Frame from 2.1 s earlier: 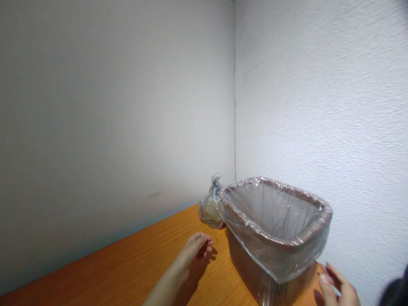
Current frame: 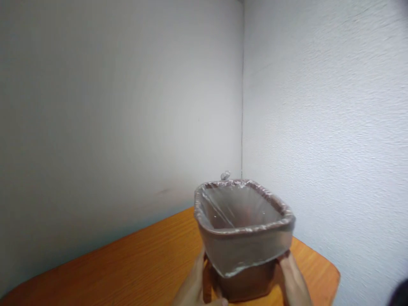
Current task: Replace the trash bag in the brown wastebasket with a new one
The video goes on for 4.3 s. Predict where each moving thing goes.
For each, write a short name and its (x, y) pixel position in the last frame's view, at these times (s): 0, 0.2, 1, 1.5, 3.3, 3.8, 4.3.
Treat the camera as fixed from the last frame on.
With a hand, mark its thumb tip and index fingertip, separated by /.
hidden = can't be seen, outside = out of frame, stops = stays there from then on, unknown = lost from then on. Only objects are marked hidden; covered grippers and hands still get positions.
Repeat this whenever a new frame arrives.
brown wastebasket: (244, 245) (173, 247) (111, 281) (132, 266) outside stops
empty translucent trash bag: (244, 223) (173, 228) (111, 256) (134, 239) (134, 203) (73, 217) (61, 274)
plastic bag filled with trash: (225, 177) (225, 177) (209, 220) (182, 245) (196, 244) stops
left hand: (226, 305)/(216, 250) (177, 281)/(168, 262) outside (101, 305)/(75, 294) (94, 170)/(94, 171) outside unknown

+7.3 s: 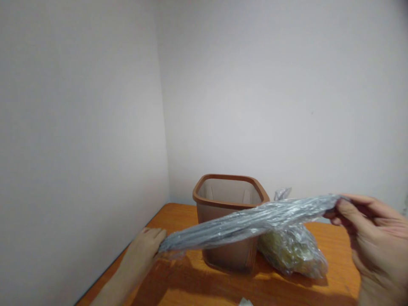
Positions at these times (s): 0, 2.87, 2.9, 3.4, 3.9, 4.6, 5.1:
empty translucent trash bag: (249, 223) (170, 197) (149, 200) stops
plastic bag filled with trash: (292, 249) (292, 249) (292, 249) (298, 231) (277, 136) (230, 194) (225, 197)
left hand: (161, 248)/(164, 249) (167, 216)/(164, 208) (170, 211)/(167, 204) (197, 181)/(206, 189) (195, 180)/(204, 183) (223, 169)/(221, 166) (224, 172)/(222, 175)
right hand: (334, 198)/(340, 198) (309, 199)/(309, 196) (304, 200)/(304, 197) (299, 195)/(302, 198) (296, 94)/(298, 81) (225, 167)/(232, 168) (232, 183)/(233, 176)

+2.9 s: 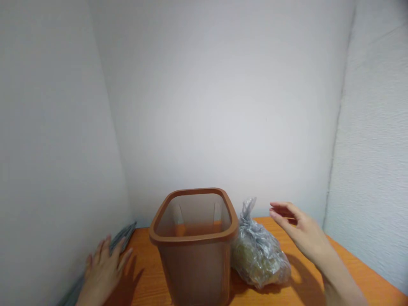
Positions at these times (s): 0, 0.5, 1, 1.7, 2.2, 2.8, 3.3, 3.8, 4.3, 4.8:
plastic bag filled with trash: (259, 253) (268, 238) (243, 152) (201, 217) (195, 223) (199, 223) (190, 220) (191, 220) (193, 223) (192, 235)
left hand: (125, 252)/(123, 241) (155, 215)/(170, 218) (153, 215)/(167, 212) (187, 194)/(186, 189) (190, 195)/(188, 198) (192, 206)/(189, 204) (183, 189)/(183, 196) (152, 192)/(156, 187) (171, 207)/(166, 209) (125, 271)/(131, 267)
right hand: (271, 212)/(271, 207) (266, 205)/(268, 207) (258, 108)/(259, 93) (192, 187)/(199, 187) (200, 208)/(200, 198) (208, 206)/(207, 209) (195, 215)/(201, 208) (213, 200)/(211, 208) (224, 198)/(217, 197) (258, 235)/(253, 240)

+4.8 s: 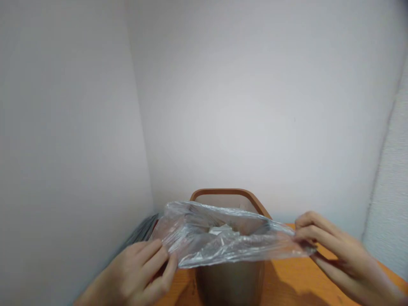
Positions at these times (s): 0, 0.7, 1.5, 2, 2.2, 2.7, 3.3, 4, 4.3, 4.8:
plastic bag filled with trash: (228, 237) (230, 235) (232, 222) (233, 225) (234, 227) (234, 226) (234, 227) (234, 225) (230, 216) (230, 213)
left hand: (170, 264)/(174, 261) (157, 222)/(166, 218) (200, 195)/(203, 197) (194, 216)/(196, 223) (172, 204)/(177, 197) (213, 251)/(192, 202) (187, 254)/(179, 218) (193, 238)/(191, 242) (187, 205)/(187, 212) (200, 200)/(200, 203)
right hand: (304, 246)/(299, 251) (309, 208)/(304, 205) (250, 190)/(251, 198) (259, 210)/(257, 216) (290, 206)/(276, 202) (262, 246)/(266, 203) (295, 258)/(289, 228) (286, 246)/(285, 248) (277, 213)/(276, 216) (258, 203)/(257, 207)

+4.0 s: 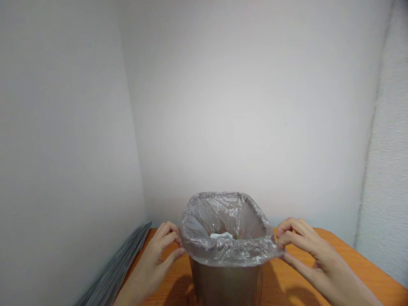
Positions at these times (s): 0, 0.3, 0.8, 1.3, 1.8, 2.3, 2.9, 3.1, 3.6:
plastic bag filled with trash: (228, 231) (224, 221) (225, 218) (225, 216) (225, 218) (225, 217) (226, 218) (224, 211) (220, 221)
left hand: (185, 248)/(182, 252) (178, 211)/(178, 219) (194, 205)/(194, 209) (190, 188)/(189, 188) (166, 192)/(172, 201) unknown
right hand: (281, 253)/(280, 255) (271, 217)/(270, 221) (253, 207)/(252, 211) (251, 188)/(255, 194) (279, 196)/(275, 217) (295, 215)/(286, 217) (270, 207)/(259, 200) (272, 187)/(257, 182) (227, 192)/(236, 197)

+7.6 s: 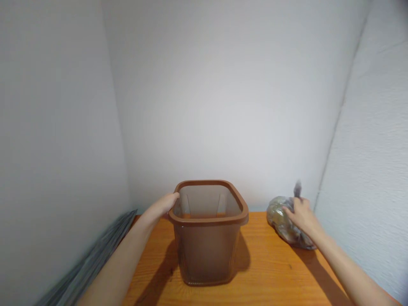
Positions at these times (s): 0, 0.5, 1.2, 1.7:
brown wastebasket: (208, 231) (209, 246) (213, 271) (214, 265)
left hand: (184, 194)/(183, 203) (177, 204)/(179, 214) (178, 265)/(180, 245) (181, 285)/(182, 260)
right hand: (285, 205)/(290, 203) (250, 217)/(242, 211) (258, 282)/(255, 262) outside

